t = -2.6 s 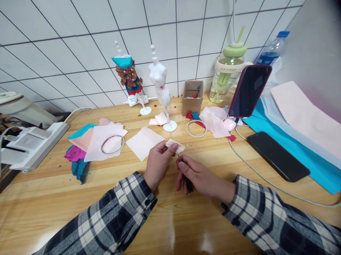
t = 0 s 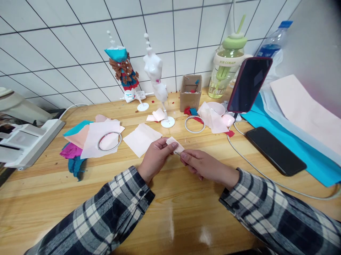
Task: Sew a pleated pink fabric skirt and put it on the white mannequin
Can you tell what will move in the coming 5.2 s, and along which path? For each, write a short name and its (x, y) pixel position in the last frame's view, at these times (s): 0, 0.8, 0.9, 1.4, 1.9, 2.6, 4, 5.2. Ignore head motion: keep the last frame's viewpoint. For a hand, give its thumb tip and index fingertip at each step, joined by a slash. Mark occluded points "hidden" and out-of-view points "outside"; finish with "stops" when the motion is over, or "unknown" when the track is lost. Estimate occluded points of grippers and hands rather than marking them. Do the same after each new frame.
black thread snips: (184, 158) (185, 157) (189, 168) (183, 170) (183, 170) (183, 169) (184, 153) (184, 157)
left hand: (178, 144)/(177, 146) (176, 141)/(175, 143) (174, 140)/(173, 141) (176, 141)/(175, 143) (176, 140)/(175, 143) (177, 141)/(176, 143) (177, 142)/(175, 145) (179, 145)/(178, 148)
right hand: (179, 153)/(185, 165) (181, 152)/(185, 165) (180, 153)/(183, 164) (176, 157)/(175, 164) (175, 157)/(176, 164) (176, 156)/(176, 162) (183, 150)/(184, 163) (182, 152)/(186, 165)

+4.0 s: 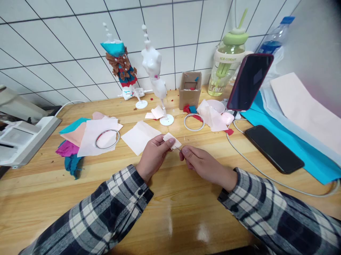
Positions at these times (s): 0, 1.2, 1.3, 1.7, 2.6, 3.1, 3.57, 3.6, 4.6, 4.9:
black thread snips: (183, 151) (183, 155) (183, 155) (183, 155) (181, 166) (181, 166) (182, 166) (182, 166) (182, 153) (183, 154)
right hand: (182, 148)/(182, 161) (181, 150)/(184, 163) (180, 150)/(185, 163) (180, 151)/(186, 163) (176, 154)/(174, 157) (176, 154)/(171, 153) (176, 155)/(171, 153) (176, 154)/(172, 154) (182, 149)/(182, 162) (181, 150)/(182, 162)

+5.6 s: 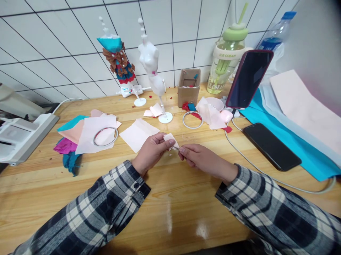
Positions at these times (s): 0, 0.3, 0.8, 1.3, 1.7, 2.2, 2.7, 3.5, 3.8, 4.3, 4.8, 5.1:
black thread snips: (181, 151) (185, 154) (185, 154) (184, 154) (181, 151) (187, 148) (190, 143) (180, 168) (173, 157) (177, 164) stops
left hand: (175, 142)/(174, 142) (175, 140)/(175, 141) (175, 140)/(175, 141) (175, 140)/(174, 142) (175, 140)/(175, 141) (172, 136)/(171, 138) (180, 141)/(176, 144) (172, 135)/(171, 138) (171, 135)/(170, 137) (174, 137)/(170, 141) stops
right hand: (179, 148)/(183, 160) (180, 147)/(180, 158) (180, 146)/(181, 158) (179, 145)/(183, 158) (178, 146)/(183, 158) (174, 154)/(182, 158) (178, 148)/(179, 150) (175, 150)/(174, 159) (171, 156)/(170, 162) (171, 154)/(172, 158) stops

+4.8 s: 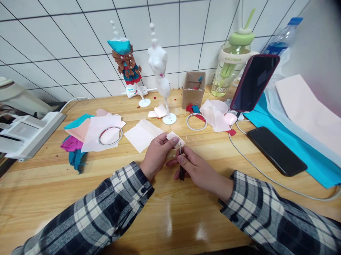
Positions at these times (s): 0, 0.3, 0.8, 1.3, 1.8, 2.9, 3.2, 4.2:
black thread snips: (181, 164) (181, 165) (184, 167) (185, 149) (184, 149) (184, 149) (188, 162) (185, 164)
right hand: (176, 154)/(176, 158) (175, 155)/(177, 159) (176, 156)/(178, 162) (186, 146)/(185, 158) (185, 146)/(187, 158) (185, 146)/(189, 158) (184, 148)/(183, 159) (179, 151)/(177, 155)

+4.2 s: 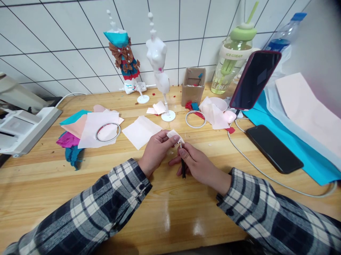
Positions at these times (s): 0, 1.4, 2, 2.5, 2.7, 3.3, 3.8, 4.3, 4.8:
black thread snips: (183, 161) (184, 146) (184, 145) (184, 145) (184, 146) (190, 143) (195, 141) (195, 142) (191, 143)
right hand: (178, 148)/(175, 152) (185, 143)/(187, 155) (184, 143)/(189, 155) (183, 144)/(192, 155) (183, 144)/(193, 155) (185, 141)/(187, 152) (183, 146)/(186, 148) (182, 147)/(185, 149) (182, 148)/(182, 150)

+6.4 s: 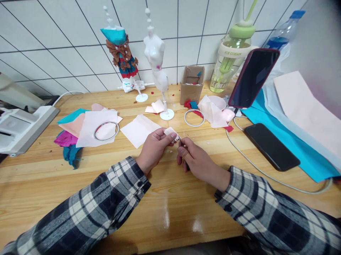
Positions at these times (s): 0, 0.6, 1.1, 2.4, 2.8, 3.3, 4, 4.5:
small folded pale pink fabric piece: (171, 133) (174, 136) (174, 137) (174, 137) (156, 131) (148, 125) (135, 120) (135, 119)
black thread snips: (184, 153) (186, 147) (187, 147) (187, 148) (212, 133) (221, 138) stops
left hand: (177, 135)/(174, 137) (179, 139)/(176, 139) (180, 140)/(178, 141) (179, 138)/(176, 139) (164, 133)/(162, 132) (152, 124)/(151, 124) (140, 119)/(139, 119) (140, 117)/(140, 119)
right hand: (178, 149)/(178, 151) (185, 138)/(193, 155) (186, 137)/(195, 155) (186, 138)/(195, 154) (205, 137)/(205, 130) (208, 153)/(202, 142) (141, 222)/(129, 201) (169, 154)/(162, 143)

